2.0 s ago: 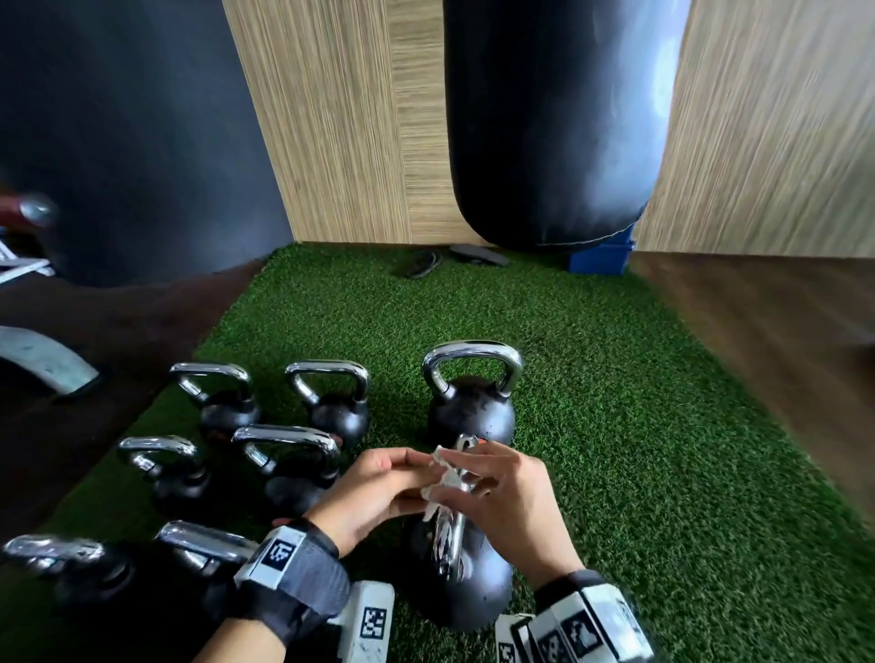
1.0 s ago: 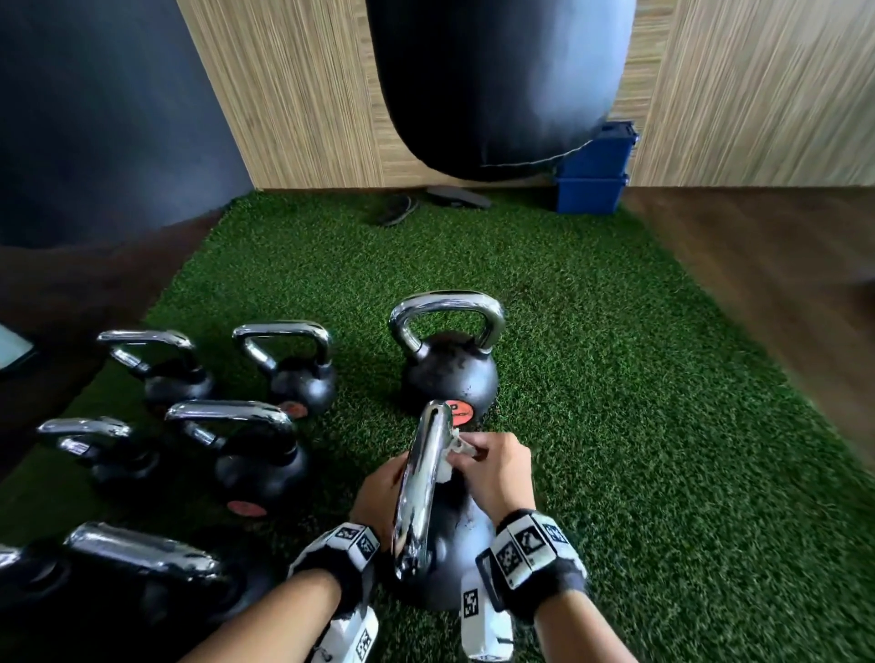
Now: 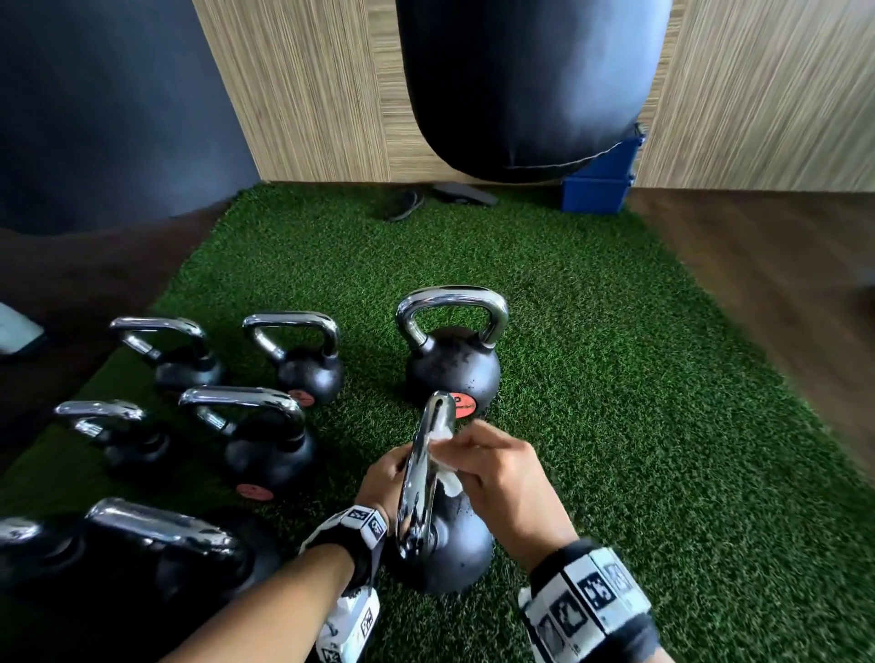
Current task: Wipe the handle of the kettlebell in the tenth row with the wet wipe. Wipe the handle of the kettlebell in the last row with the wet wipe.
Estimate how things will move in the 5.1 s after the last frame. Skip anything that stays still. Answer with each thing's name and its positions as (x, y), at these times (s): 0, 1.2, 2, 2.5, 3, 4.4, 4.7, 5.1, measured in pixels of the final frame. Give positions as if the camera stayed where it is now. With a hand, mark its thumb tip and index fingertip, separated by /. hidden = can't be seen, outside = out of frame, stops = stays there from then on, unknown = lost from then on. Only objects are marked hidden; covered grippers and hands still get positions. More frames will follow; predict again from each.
white wet wipe: (446, 462) hidden (404, 487) (434, 452) (416, 413) hidden hidden hidden
left hand: (420, 455)/(420, 453) (422, 462)/(430, 467) (423, 453)/(432, 452) (417, 456)/(425, 446) (415, 454)/(424, 442) (411, 438)/(386, 432) (395, 450)/(382, 448) (370, 403)/(379, 375)
right hand: (443, 461)/(433, 454) (438, 510)/(430, 515) (423, 512)/(405, 493) (421, 463)/(430, 444) (445, 417)/(452, 429) (463, 505)/(476, 483) (475, 469)/(489, 442) (515, 424)/(503, 422)

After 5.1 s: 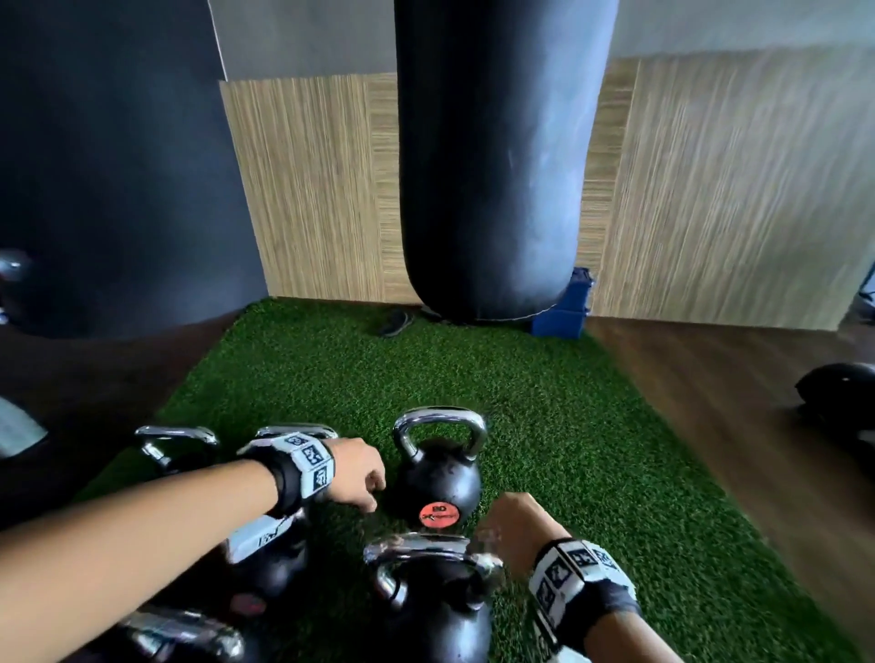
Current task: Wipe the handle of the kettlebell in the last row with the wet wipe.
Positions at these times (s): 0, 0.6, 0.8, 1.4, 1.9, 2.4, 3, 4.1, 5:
white wet wipe: hidden (470, 399) (448, 400) (457, 407) (488, 425) (474, 457) (432, 401) (395, 424) (404, 436)
left hand: (376, 507)/(382, 483) (429, 475)/(406, 456) (437, 459)/(428, 449) (434, 443)/(425, 437) (434, 445)/(424, 439) (426, 465)/(413, 474) (430, 399)/(432, 385) (386, 426)/(390, 419) (411, 435)/(403, 452)
right hand: (492, 527)/(482, 525) (467, 397)/(463, 387) (449, 401)/(447, 386) (460, 402)/(455, 404) (484, 429)/(484, 423) (474, 457)/(471, 459) (437, 402)/(442, 396) (456, 453)/(467, 447) (467, 486)/(476, 470)

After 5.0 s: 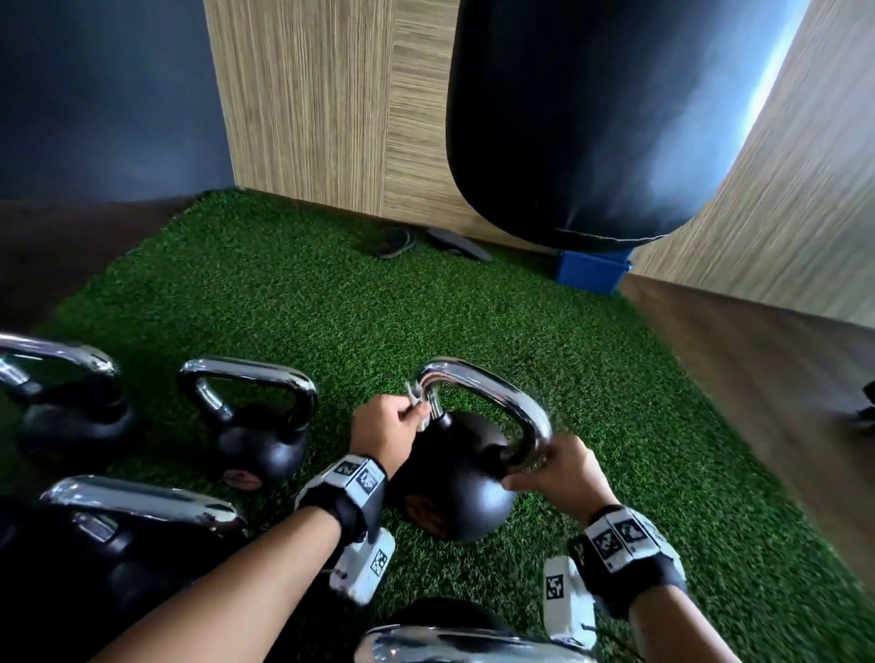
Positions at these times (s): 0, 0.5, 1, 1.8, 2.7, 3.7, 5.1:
white wet wipe: (418, 403) (460, 388) (464, 371) (477, 399) (450, 411) (525, 387) (510, 360)
left hand: (428, 404)/(414, 427) (462, 390)/(447, 413) (466, 370)/(463, 373) (474, 411)/(469, 398) (452, 422)/(449, 414) (491, 512)/(469, 407) (463, 508)/(463, 414)
right hand: (505, 489)/(517, 465) (483, 440)/(485, 439) (447, 441)/(461, 417) (447, 439)/(460, 406) (507, 422)/(494, 417) (525, 374)/(527, 374) (512, 374)/(506, 368)

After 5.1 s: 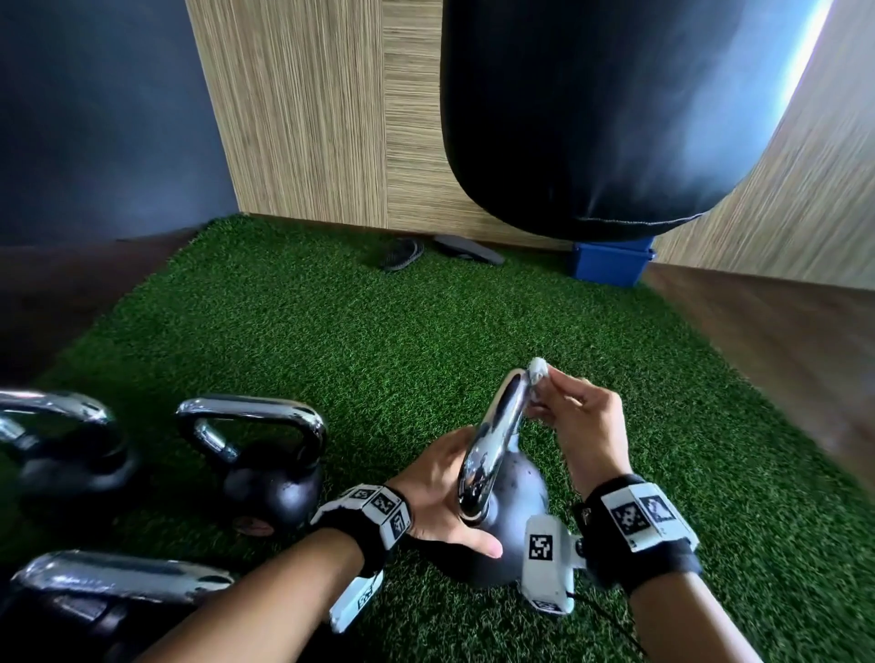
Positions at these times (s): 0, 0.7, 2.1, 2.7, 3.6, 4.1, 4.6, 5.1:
white wet wipe: (537, 373) (507, 454) hidden (518, 429) (496, 398) (532, 435) (560, 450) (563, 463)
black kettlebell with chrome handle: (492, 489) (487, 495) (483, 492) (485, 491) (487, 493) (483, 496) (491, 493) (468, 492)
left hand: (499, 549)/(488, 437) (501, 551)/(486, 444) (500, 550)/(486, 425) (502, 546)/(494, 436) (501, 551)/(480, 441) (507, 483)/(502, 409) (452, 458)/(519, 375) (437, 455)/(514, 380)
right hand: (541, 389)/(533, 382) (508, 466)/(518, 454) (485, 483)/(481, 484) (496, 443)/(508, 426) (519, 406)/(528, 400) (505, 415)/(493, 359) (553, 410)/(542, 396) (547, 420)/(555, 412)

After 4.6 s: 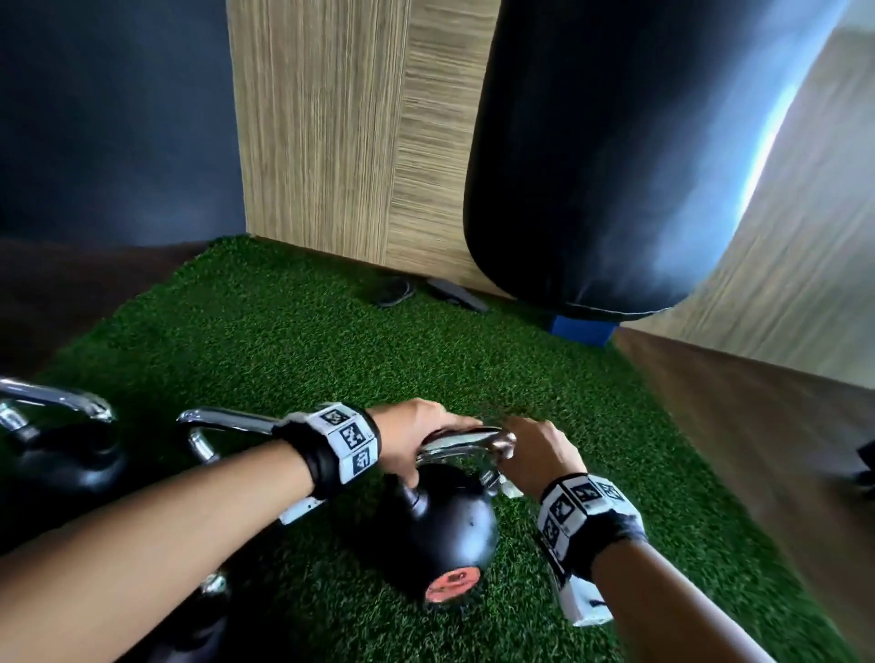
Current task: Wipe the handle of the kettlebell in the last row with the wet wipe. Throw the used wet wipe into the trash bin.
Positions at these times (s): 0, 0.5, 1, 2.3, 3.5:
white wet wipe: (509, 487) (510, 499) (525, 452) hidden hidden
black kettlebell with chrome handle: (444, 517) (425, 514) (458, 475) hidden hidden
left hand: (415, 484)/(480, 418) (403, 480)/(476, 422) (432, 439)/(457, 393) unknown
right hand: (506, 452)/(499, 439) (500, 460)/(509, 454) (524, 431)/(538, 423) unknown

